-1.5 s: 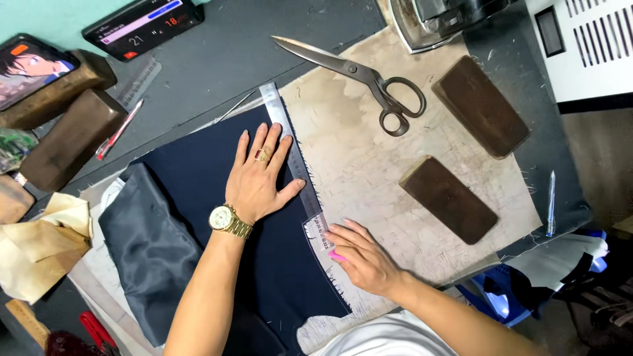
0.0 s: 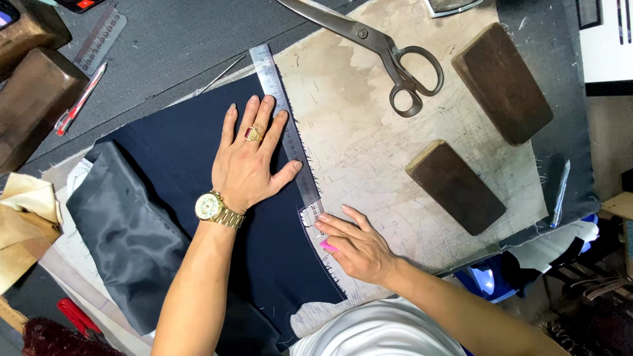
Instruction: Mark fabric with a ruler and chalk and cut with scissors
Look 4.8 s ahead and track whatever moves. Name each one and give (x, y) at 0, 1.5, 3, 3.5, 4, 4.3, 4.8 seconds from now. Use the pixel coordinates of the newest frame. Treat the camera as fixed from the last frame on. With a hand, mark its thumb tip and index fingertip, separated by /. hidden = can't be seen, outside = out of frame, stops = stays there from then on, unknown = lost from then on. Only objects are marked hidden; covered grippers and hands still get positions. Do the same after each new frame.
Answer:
pink triangular tailor's chalk: (327, 246) (327, 245) (327, 245) (327, 245) (326, 246) (343, 210) (299, 80)
left hand: (302, 162)/(287, 111) (302, 162)/(286, 111) (300, 161)/(286, 111) (300, 162)/(287, 111) (308, 198)/(282, 114) stops
right hand: (322, 246)/(326, 244) (321, 246)/(326, 245) (320, 246)/(325, 244) (320, 246)/(325, 243) (320, 247)/(323, 243) (344, 214)/(329, 212) (299, 83)/(301, 74)

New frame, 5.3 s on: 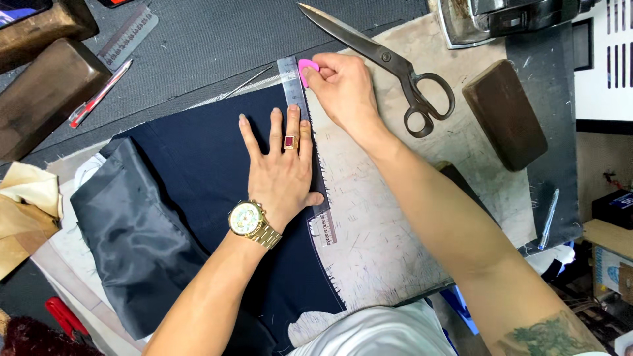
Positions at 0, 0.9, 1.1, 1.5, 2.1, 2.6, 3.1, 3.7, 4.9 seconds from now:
clear plastic ruler: (310, 151) (312, 151) (314, 154) (328, 190) (336, 220) (259, 307) outside stops
pink triangular tailor's chalk: (308, 70) (333, 189) (356, 243) (410, 252) stops
large metal tailor's scissors: (392, 61) (392, 61) (392, 61) (392, 61) (389, 58) (429, 284) outside outside outside
left hand: (322, 201)/(305, 120) (324, 200)/(307, 118) (327, 201)/(306, 119) (364, 246)/(335, 243) (340, 274)/(329, 280) outside/(240, 340) outside (339, 336)/(335, 323) (337, 328)/(341, 325)
right hand: (304, 68)/(318, 87) (334, 194)/(332, 194) (354, 242)/(378, 257) (419, 253)/(426, 243) (410, 112)/(406, 90) (419, 324)/(414, 302) outside outside outside

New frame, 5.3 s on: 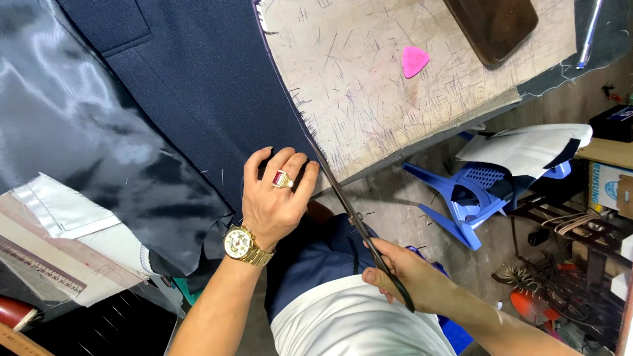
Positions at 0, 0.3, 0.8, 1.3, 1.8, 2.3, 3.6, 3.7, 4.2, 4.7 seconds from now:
large metal tailor's scissors: (354, 220) (353, 219) (353, 219) (354, 219) (353, 219) (348, 206) (328, 179) stops
left hand: (306, 168)/(314, 166) (307, 168)/(314, 166) (307, 168)/(314, 166) (308, 169)/(314, 166) (308, 168)/(314, 166) (305, 166)/(314, 164) (296, 170)/(307, 164) (296, 170)/(306, 165) (296, 169)/(306, 166) (280, 166)/(283, 163)
right hand: (361, 273)/(356, 252) (359, 273)/(354, 254) (362, 273)/(356, 255) (360, 272)/(355, 253) (358, 270)/(356, 256) (352, 258)/(350, 241) (330, 239)/(330, 221) (326, 237)/(330, 230) (321, 237)/(328, 229) (329, 240)/(332, 226)

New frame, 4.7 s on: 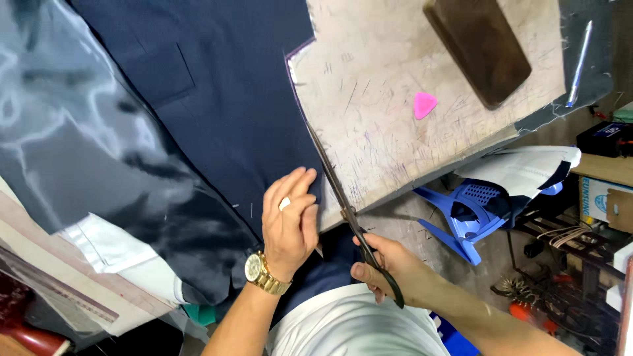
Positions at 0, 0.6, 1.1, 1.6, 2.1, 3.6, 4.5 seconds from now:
large metal tailor's scissors: (348, 214) (337, 199) (335, 199) (329, 188) (326, 188) (321, 174) (394, 148)
navy jacket fabric with satin lining: (166, 117) (166, 117) (166, 117) (166, 117) (166, 117) (166, 117) (175, 127)
left hand: (309, 204)/(312, 201) (305, 206)/(307, 203) (304, 205)/(306, 203) (296, 206)/(299, 204) (294, 206)/(297, 206) (286, 205)/(292, 205) (80, 247)/(69, 253)
right hand: (350, 269)/(349, 253) (328, 256)/(340, 249) (323, 256)/(333, 248) (318, 245)/(328, 235) (308, 241)/(322, 232) (300, 229)/(320, 227) (383, 210)/(383, 187)

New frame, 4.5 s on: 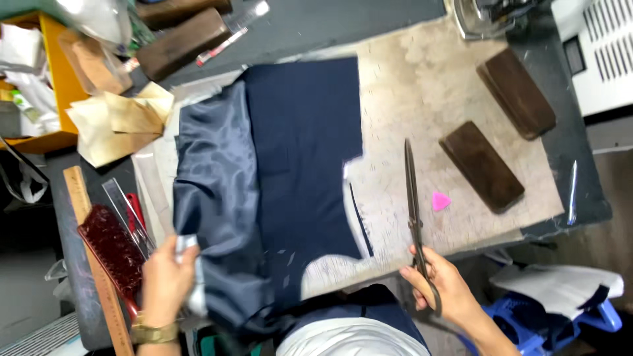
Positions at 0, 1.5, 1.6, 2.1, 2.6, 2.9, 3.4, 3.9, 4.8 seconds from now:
large metal tailor's scissors: (414, 225) (403, 166) (403, 165) (405, 165) (402, 165) (401, 164) (401, 164) (401, 163) (422, 163)
thin navy fabric strip: (359, 218) (335, 181) (334, 180) (334, 181) (334, 180) (334, 179) (335, 180) (335, 179) (346, 198)
left hand: (196, 247)/(187, 251) (343, 179)/(350, 180) (343, 180)/(349, 180) (343, 181)/(350, 179) (343, 180)/(350, 179) (343, 180)/(350, 179) (344, 180)/(351, 180) (344, 180)/(351, 178) (364, 209)/(373, 215)
right hand: (402, 270)/(404, 255) (442, 171)/(452, 168) (442, 169)/(449, 170) (445, 168)/(442, 175) (441, 170)/(447, 169) (442, 170)/(447, 167) (440, 172)/(448, 163) (441, 171)/(450, 160) (467, 169)/(475, 162)

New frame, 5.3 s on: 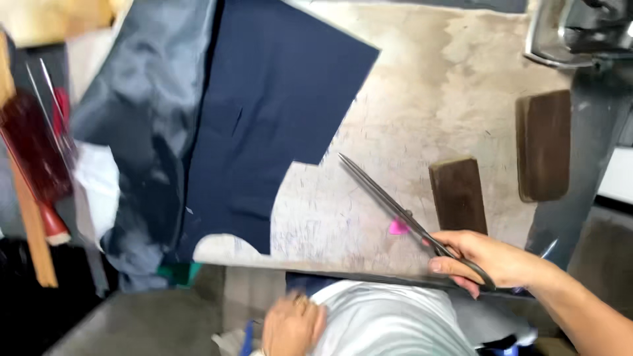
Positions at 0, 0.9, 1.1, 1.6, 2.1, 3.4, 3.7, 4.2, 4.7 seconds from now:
large metal tailor's scissors: (408, 218) (307, 230) (301, 222) (301, 214) (300, 215) (298, 214) (308, 193) (309, 191) (312, 186)
left hand: (321, 298)/(309, 298) (303, 143)/(307, 149) (306, 147)/(309, 152) (305, 146)/(311, 151) (306, 147)/(312, 152) (308, 145)/(311, 151) stops
right hand: (426, 267)/(411, 259) (286, 264)/(283, 255) (270, 249)/(272, 244) (267, 237)/(276, 235) (265, 237)/(277, 235) (265, 236)/(273, 235) (272, 216)/(277, 225) (274, 212)/(282, 213) (278, 211)/(285, 211)

